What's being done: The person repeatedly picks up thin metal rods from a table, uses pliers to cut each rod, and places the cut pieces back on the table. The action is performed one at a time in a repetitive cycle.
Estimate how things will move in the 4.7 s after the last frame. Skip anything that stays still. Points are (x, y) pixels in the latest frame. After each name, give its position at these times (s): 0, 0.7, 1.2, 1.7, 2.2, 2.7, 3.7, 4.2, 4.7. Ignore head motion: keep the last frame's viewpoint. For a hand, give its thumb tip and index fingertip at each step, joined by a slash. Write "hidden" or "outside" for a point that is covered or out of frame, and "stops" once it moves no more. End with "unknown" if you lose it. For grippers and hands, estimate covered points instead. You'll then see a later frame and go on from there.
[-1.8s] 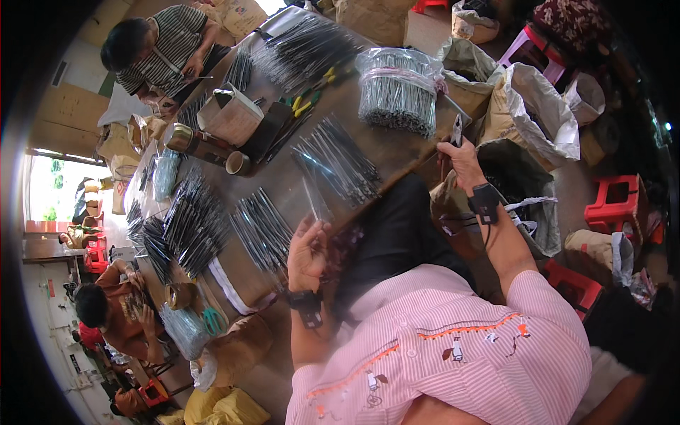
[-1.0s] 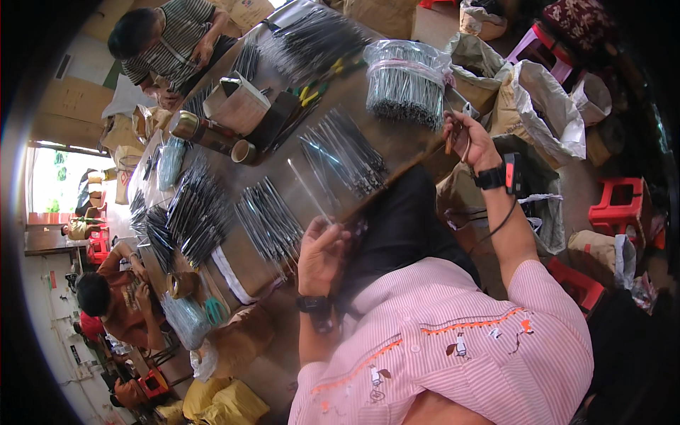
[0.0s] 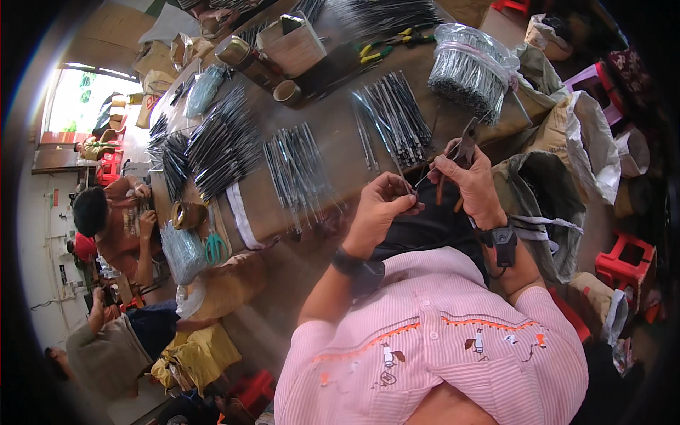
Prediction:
metal pliers with brown handles: (460, 159) (465, 152) (449, 159) (457, 174) (445, 183) (442, 182) (460, 170) (517, 151) (512, 104)
flat metal rod: (395, 165) (398, 173) (410, 164) (420, 170) (455, 197) (454, 191) hidden hidden hidden
thin metal wire rod: (433, 170) (430, 172) (435, 161) (424, 159) (432, 153) (432, 154) hidden hidden hidden
flat metal rod: (362, 143) (362, 143) (362, 143) (362, 143) (362, 143) (362, 143) (359, 133) stops
left hand: (412, 196)/(408, 188) (414, 202)/(410, 189) (413, 197)/(417, 192) (410, 186)/(411, 178) (409, 184)/(413, 172) (412, 185)/(415, 173) (368, 157)/(354, 147) (356, 159)/(347, 152) (362, 158)/(347, 150)
right hand: (440, 159)/(444, 153) (444, 153)/(443, 144) (430, 168)/(430, 162) (459, 157)/(443, 159) (454, 210)/(439, 185) (458, 199)/(452, 186) (459, 195)/(448, 180) (521, 152)/(510, 146) (496, 110)/(500, 107)

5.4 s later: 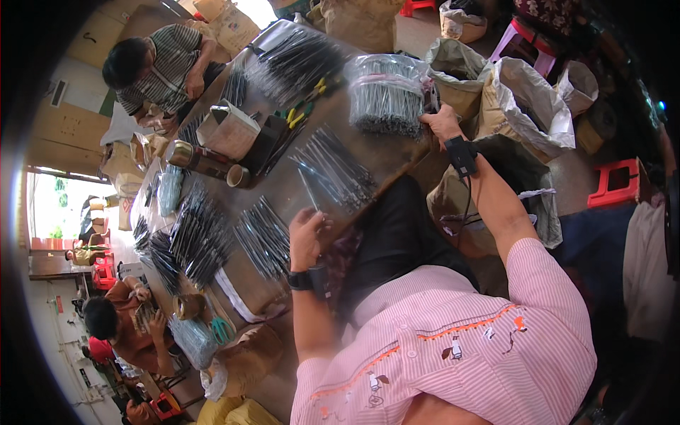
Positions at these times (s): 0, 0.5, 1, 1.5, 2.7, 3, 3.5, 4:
metal pliers with brown handles: (433, 103) (445, 142) (443, 144) (399, 180) (395, 187) (396, 188) (387, 199) (402, 199)
flat metal rod: (309, 191) (301, 207) (307, 209) (344, 214) (352, 218) (354, 222) (353, 239) (399, 236)
thin metal wire rod: hidden (429, 120) (430, 135) (375, 208) (379, 207) (382, 213) (377, 211) (371, 197)
left hand: (320, 213)/(319, 207) (318, 246)/(317, 235) (329, 248)/(327, 234) (372, 235)/(367, 226) (377, 246)/(374, 227) (379, 245)/(379, 230) (372, 232)/(372, 230) (362, 228)/(362, 219)
right hand: (420, 116)/(428, 113) (434, 122)/(430, 124) (433, 147)/(432, 148) (382, 191)/(382, 182) (381, 200)/(379, 191) (381, 204)/(380, 199) (375, 210)/(375, 209) (411, 231)/(391, 219)

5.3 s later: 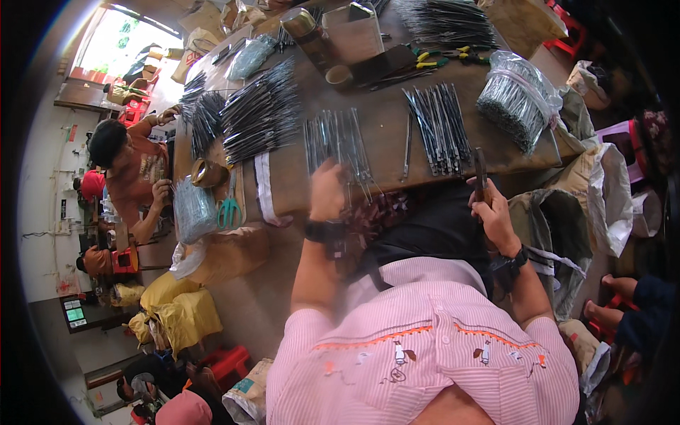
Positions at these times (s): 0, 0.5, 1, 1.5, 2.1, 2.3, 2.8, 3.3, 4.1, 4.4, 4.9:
metal pliers with brown handles: (480, 178) (490, 181) (490, 188) (493, 192) (521, 186) (549, 185) (545, 134) (555, 162) (543, 180) (514, 182) (487, 184)
flat metal rod: (407, 146) (407, 146) (407, 146) (407, 146) (403, 140) (402, 138) (419, 148) (405, 151) (419, 161) (445, 177) (433, 170)
thin metal wire rod: hidden hidden hidden hidden hidden hidden hidden (539, 144) (534, 167) (481, 194) (476, 180)
left hand: (339, 165)/(340, 161) (356, 166)/(367, 145) (340, 170)/(354, 153) (333, 171)/(350, 156) (402, 161)/(393, 151) (395, 161)/(396, 158) (404, 175)/(403, 171) (393, 188)/(393, 183) (410, 202)/(412, 196) (442, 209)/(442, 199) (444, 203)/(442, 196)
right hand: (477, 202)/(470, 185) (484, 206)/(477, 188) (485, 211)/(478, 196) (488, 214)/(481, 198) (519, 200)/(510, 192) (549, 192)/(543, 180) (530, 137)/(540, 137) (538, 156)/(539, 157) (531, 176)/(530, 174) (500, 181)/(502, 175) (463, 190)/(467, 186)

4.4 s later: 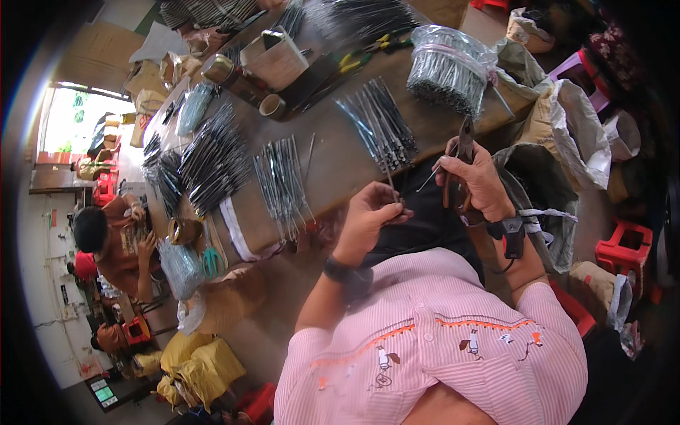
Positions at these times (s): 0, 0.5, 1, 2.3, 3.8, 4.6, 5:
metal pliers with brown handles: (461, 154) (433, 165) (440, 158) (433, 190) (430, 178) (458, 165) (501, 142)
flat metal rod: (388, 173) (375, 170) (392, 175) (440, 215) hidden hidden hidden
thin metal wire rod: (430, 177) (421, 165) (413, 182) (416, 167) hidden hidden hidden
left hand: (397, 205)/(394, 195) (396, 198)/(392, 192) (405, 214)/(405, 199) (393, 199)/(396, 188) (347, 168)/(328, 157) (359, 160)/(358, 157) (343, 188)/(346, 179)
right hand: (446, 158)/(447, 151) (410, 179)/(414, 174) (421, 164)/(419, 154) (440, 221)/(424, 200) (437, 206)/(417, 184) (461, 189)/(446, 170) (504, 149)/(491, 139)

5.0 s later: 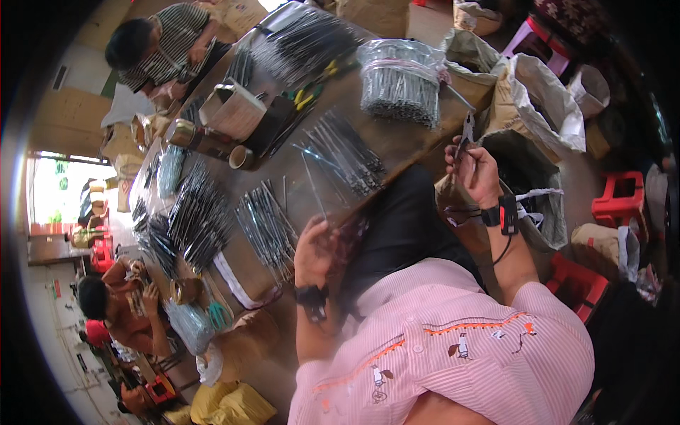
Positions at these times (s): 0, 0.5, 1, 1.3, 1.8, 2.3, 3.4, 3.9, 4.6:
metal pliers with brown handles: (465, 140) (445, 96) (456, 133) (442, 126) (416, 170) (418, 174) (409, 175) (411, 189) (410, 212)
flat metal rod: (314, 189) (326, 186) (318, 195) (342, 201) (356, 200) (337, 206) (372, 207) (371, 236) (420, 228)
thin metal wire rod: hidden hidden (439, 107) (440, 118) (392, 201) (389, 199) (393, 191) (383, 192) (391, 184)
left hand: (322, 224)/(324, 215) (338, 229)/(337, 218) (336, 239)/(334, 228) (350, 238)/(349, 226) (382, 229)/(377, 221) (373, 228)/(369, 222) (385, 227)/(387, 220) (375, 222)/(378, 217) (375, 220)/(377, 207)
right hand: (470, 147)/(455, 140) (432, 111)/(441, 105) (449, 116)/(442, 117) (439, 104)/(433, 108) (400, 183)/(401, 174) (396, 190)/(399, 184) (394, 193)/(391, 186) (401, 180)/(394, 189) (425, 227)/(407, 209)

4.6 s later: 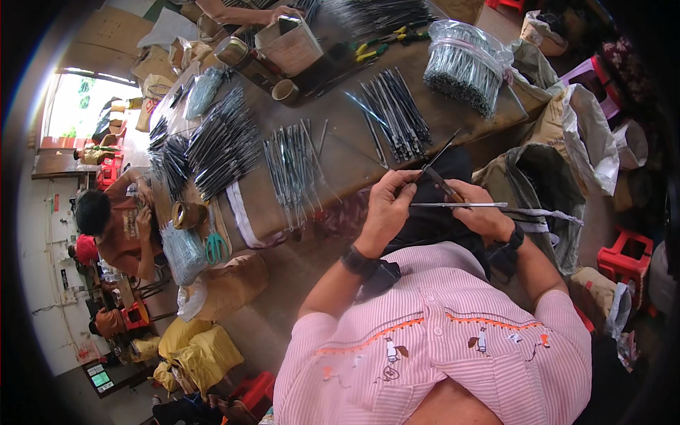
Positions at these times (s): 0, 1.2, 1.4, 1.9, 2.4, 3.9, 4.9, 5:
metal pliers with brown handles: (446, 189) (438, 164) (447, 167) (466, 160) (496, 156) (514, 110) (452, 154) (453, 152)
flat metal rod: (457, 205) (320, 153) (316, 147) (316, 147) hidden hidden hidden hidden
flat metal rod: (359, 151) (359, 151) (359, 151) (361, 138) (374, 150) (392, 150) stops
thin metal wire rod: hidden hidden hidden hidden hidden (504, 102) (448, 152) (448, 152)
left hand: (412, 185)/(418, 174) (339, 182)/(336, 173) (367, 178)/(350, 167) (367, 168)/(350, 155) (373, 174)/(375, 161) (389, 194)/(392, 179) (420, 186)/(415, 179) (419, 186)/(414, 179)
right hand: (457, 208)/(444, 186) (446, 189)/(434, 179) (453, 192)/(440, 181) (469, 185)/(456, 173) (492, 171)/(485, 164) (505, 98)/(502, 99) (435, 167)/(437, 158) (436, 165)/(438, 156)

